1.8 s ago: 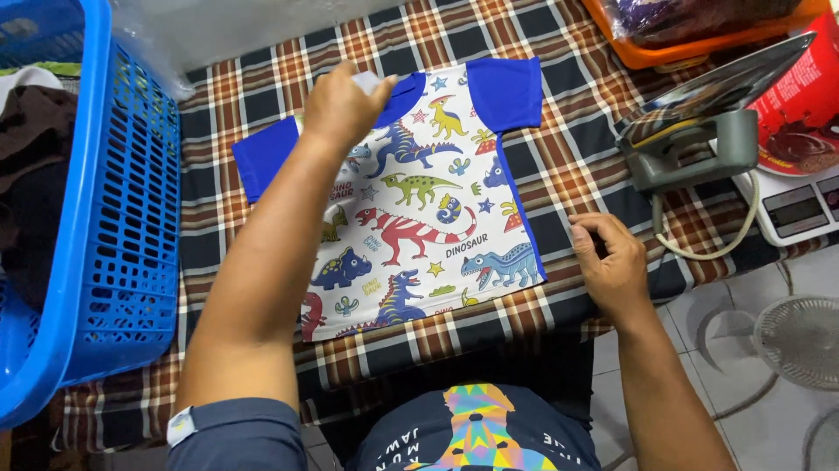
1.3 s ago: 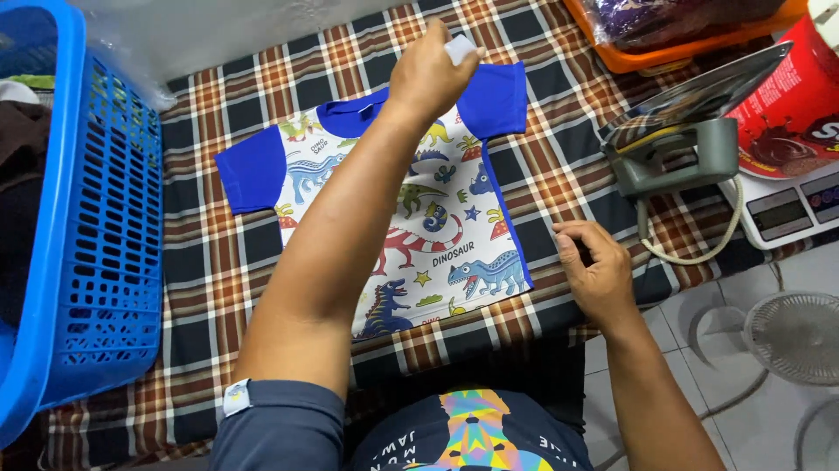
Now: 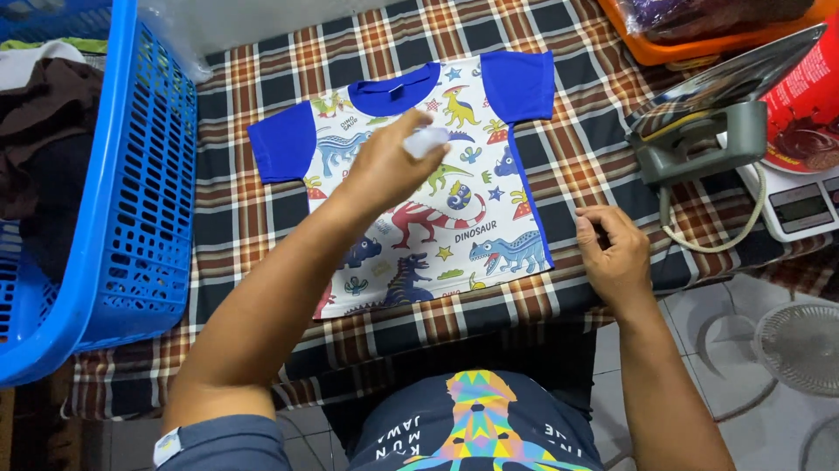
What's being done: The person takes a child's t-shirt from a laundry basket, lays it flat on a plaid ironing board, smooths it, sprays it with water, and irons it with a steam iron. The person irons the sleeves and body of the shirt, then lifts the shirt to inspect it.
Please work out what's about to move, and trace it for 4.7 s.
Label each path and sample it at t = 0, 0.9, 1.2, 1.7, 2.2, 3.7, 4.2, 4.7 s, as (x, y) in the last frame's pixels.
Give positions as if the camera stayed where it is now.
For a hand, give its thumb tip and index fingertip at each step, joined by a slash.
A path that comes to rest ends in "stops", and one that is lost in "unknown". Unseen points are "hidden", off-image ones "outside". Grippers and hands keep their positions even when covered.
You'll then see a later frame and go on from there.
clear spray bottle with purple trigger: (423, 144) (407, 187) (513, 169) (510, 122) (542, 129) (484, 159) (372, 146) (466, 118)
left hand: (442, 159)/(431, 129) (466, 128)/(412, 74) (526, 189)/(458, 87) (306, 167)/(266, 151) (304, 170)/(266, 150) (260, 172)/(244, 158) (259, 182)/(248, 162) (255, 182)/(239, 163)
right hand: (580, 214)/(579, 223) (503, 211)/(525, 156) (480, 142)/(482, 83) (461, 108)/(456, 90) (491, 112)/(498, 98) (414, 140)/(427, 133) (308, 141)/(325, 128) (397, 107)/(413, 102)

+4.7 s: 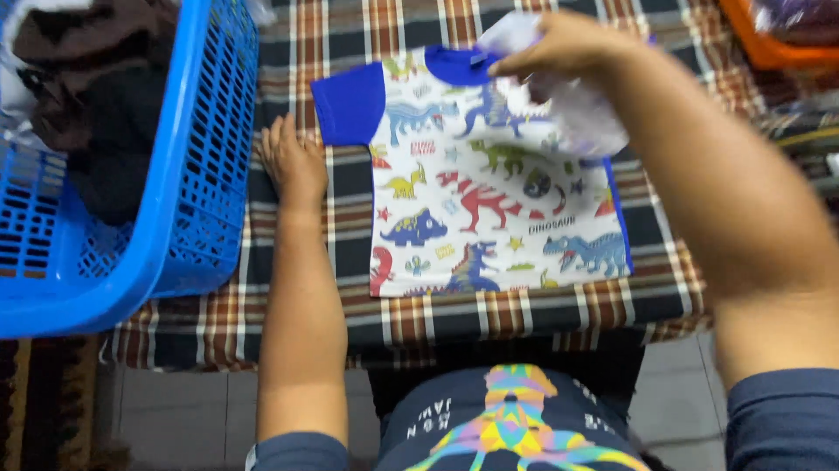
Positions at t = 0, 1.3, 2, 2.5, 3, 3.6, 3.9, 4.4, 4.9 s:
clear spray bottle with purple trigger: (572, 98) (642, 193) (433, 103) (290, 20) outside (287, 1) stops
left hand: (306, 140)/(291, 118) (584, 252)/(563, 189) (460, 146)/(431, 115) (312, 31)/(270, 1) outside (322, 62)/(282, 18) (352, 151)/(310, 108) (456, 300)/(430, 231) (448, 310)/(414, 249)
right hand: (493, 77)/(507, 74) (573, 166)/(574, 136) (426, 137)/(461, 29) (677, 247)/(732, 191) (694, 280)/(697, 252) (688, 276)/(685, 254) (680, 267)/(674, 251) (579, 272)/(595, 225) (584, 325)/(604, 271)

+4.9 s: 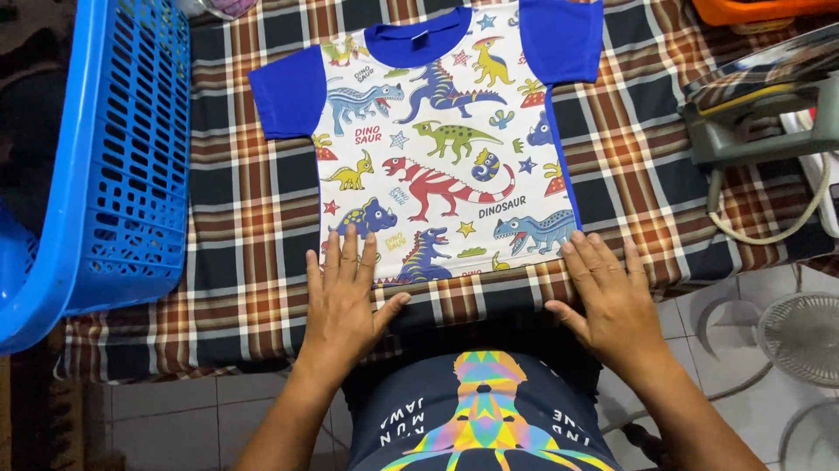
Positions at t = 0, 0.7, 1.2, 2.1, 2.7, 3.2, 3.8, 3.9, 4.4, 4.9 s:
grey-green corded iron: (766, 110) (728, 82) (360, 92) (331, 80) (344, 95) (335, 104) (347, 110) (366, 105) stops
left hand: (411, 298)/(373, 238) (348, 218)/(307, 167) (312, 148)/(270, 116) (311, 154)/(269, 120) (256, 92)/(254, 91) (263, 74)/(260, 78) (259, 72)/(256, 76) (254, 70)/(257, 68) (290, 100)/(265, 69) (289, 100)/(265, 71)
right hand: (547, 302)/(564, 247) (774, 68)/(749, 95) (325, 61)/(332, 40) (281, 56)/(294, 32) (298, 76)/(312, 56) (291, 92)/(300, 66) (311, 102)/(318, 76) (324, 80)/(338, 65) (336, 74)/(348, 55) (333, 71)/(350, 55)

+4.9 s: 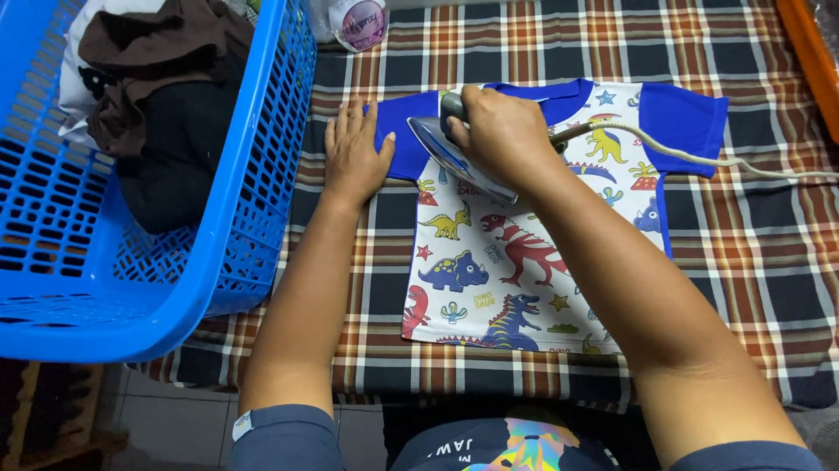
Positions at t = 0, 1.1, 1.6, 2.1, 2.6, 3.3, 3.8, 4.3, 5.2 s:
grey-green corded iron: (472, 154) (444, 143) (472, 169) (461, 158) (451, 153) (487, 189) (475, 169) (485, 218) (595, 220)
left hand: (393, 136)/(374, 104) (376, 133)/(366, 102) (384, 134)/(367, 104) (376, 131)/(365, 98) (372, 132)/(364, 101) (371, 132)/(363, 104) (382, 131)/(366, 103) (383, 133)/(366, 104) (478, 129)/(463, 92)
right hand: (452, 123)/(471, 111) (420, 110)/(440, 99) (471, 136)/(467, 88) (450, 114)/(445, 79) (441, 123)/(425, 83) (482, 170)/(472, 130) (462, 125)/(450, 83) (479, 181)/(453, 134) (597, 194)/(594, 143)

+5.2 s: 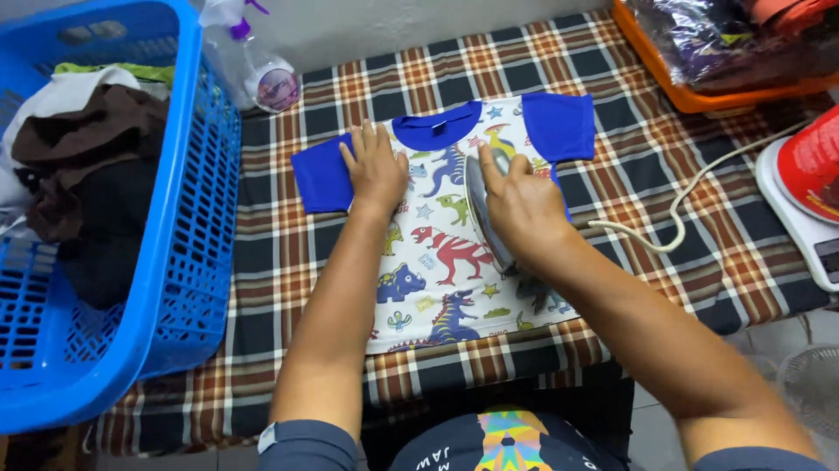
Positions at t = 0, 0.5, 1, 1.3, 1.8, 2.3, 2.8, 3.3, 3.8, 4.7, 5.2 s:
grey-green corded iron: (503, 212) (506, 142) (514, 215) (572, 157) (585, 120) (586, 127) (595, 128) (607, 143) (507, 149) (496, 153) (463, 135)
left hand: (398, 158)/(378, 129) (405, 153)/(382, 128) (406, 158)/(383, 132) (406, 159)/(383, 133) (406, 159)/(383, 134) (406, 159)/(383, 134) (405, 157)/(382, 132) (405, 155)/(381, 129) (364, 170)/(332, 147) stops
right hand: (499, 190)/(484, 148) (507, 111)/(509, 64) (521, 194)/(500, 152) (583, 143)/(583, 119) (583, 103)/(581, 86) (587, 112)/(579, 95) (603, 107)/(605, 90) (604, 107)/(619, 86) (511, 127)/(502, 83) (506, 128)/(484, 91) (461, 107)/(457, 89)

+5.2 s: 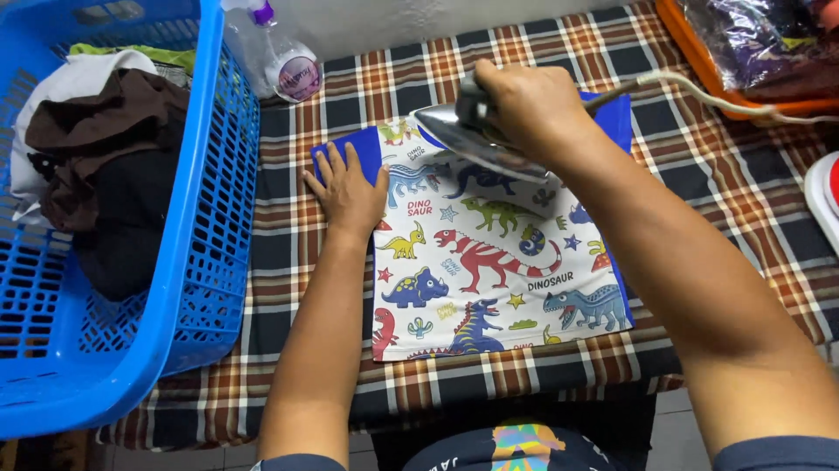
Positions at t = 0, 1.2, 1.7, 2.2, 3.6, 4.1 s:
grey-green corded iron: (493, 133) (481, 125) (496, 151) (466, 176) (461, 208) (460, 210)
left hand: (387, 164)/(346, 142) (386, 167)/(346, 143) (360, 165)/(336, 143) (354, 169)/(334, 147) stops
right hand: (493, 104)/(491, 85) (476, 103)/(466, 96) (487, 129)/(483, 126) (447, 146)/(443, 150) (443, 181)/(431, 180) (439, 190)/(431, 197)

